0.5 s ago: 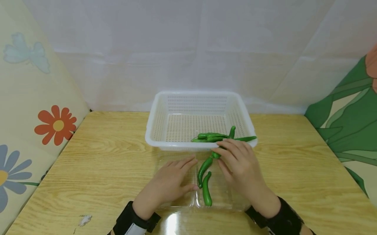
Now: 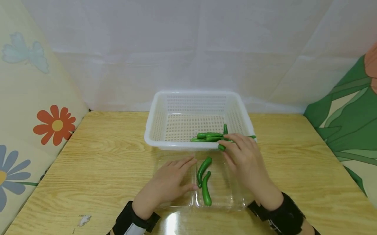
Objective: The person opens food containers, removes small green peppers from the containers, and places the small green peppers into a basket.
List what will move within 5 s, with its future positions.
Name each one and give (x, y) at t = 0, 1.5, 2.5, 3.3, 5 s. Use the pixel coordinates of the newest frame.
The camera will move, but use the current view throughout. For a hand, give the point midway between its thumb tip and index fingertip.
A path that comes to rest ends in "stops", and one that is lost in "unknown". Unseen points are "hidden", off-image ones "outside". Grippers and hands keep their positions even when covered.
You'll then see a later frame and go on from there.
small green pepper: (224, 137) (231, 137) (213, 120) stops
right hand: (229, 148) (241, 138) (233, 143) (222, 162) (220, 189)

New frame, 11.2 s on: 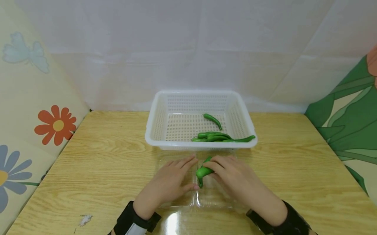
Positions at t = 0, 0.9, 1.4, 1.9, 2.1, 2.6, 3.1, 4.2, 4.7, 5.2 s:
thick green pepper: (210, 170) (214, 157) (219, 151) (225, 144) (229, 141) (231, 140) (232, 140) (229, 139) (227, 140) (221, 141)
right hand: (213, 171) (222, 157) (227, 151) (234, 143) (238, 141) stops

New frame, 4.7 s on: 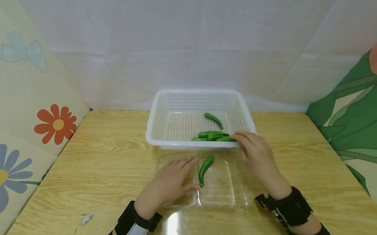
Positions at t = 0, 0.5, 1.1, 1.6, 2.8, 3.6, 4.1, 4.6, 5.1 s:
curved green pepper: (204, 168) (204, 168) (204, 168) (204, 168) (204, 168) (204, 168) (204, 169) (208, 174) (209, 176)
right hand: (244, 140) (242, 140) (235, 148) (227, 157) (221, 170) (218, 171) (217, 171) (218, 174) (220, 173)

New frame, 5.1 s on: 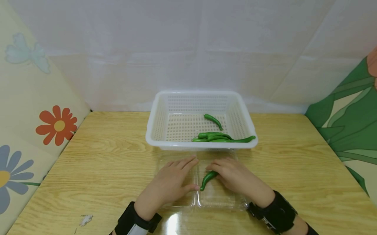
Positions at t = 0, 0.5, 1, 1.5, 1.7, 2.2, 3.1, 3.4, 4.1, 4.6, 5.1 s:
curved green pepper: (209, 176) (209, 175) (209, 174) (211, 170) (211, 166) (209, 159) (216, 145) (220, 140) (225, 136) stops
right hand: (220, 174) (221, 174) (223, 171) (226, 167) (226, 164) (226, 158) (235, 145) (239, 141) stops

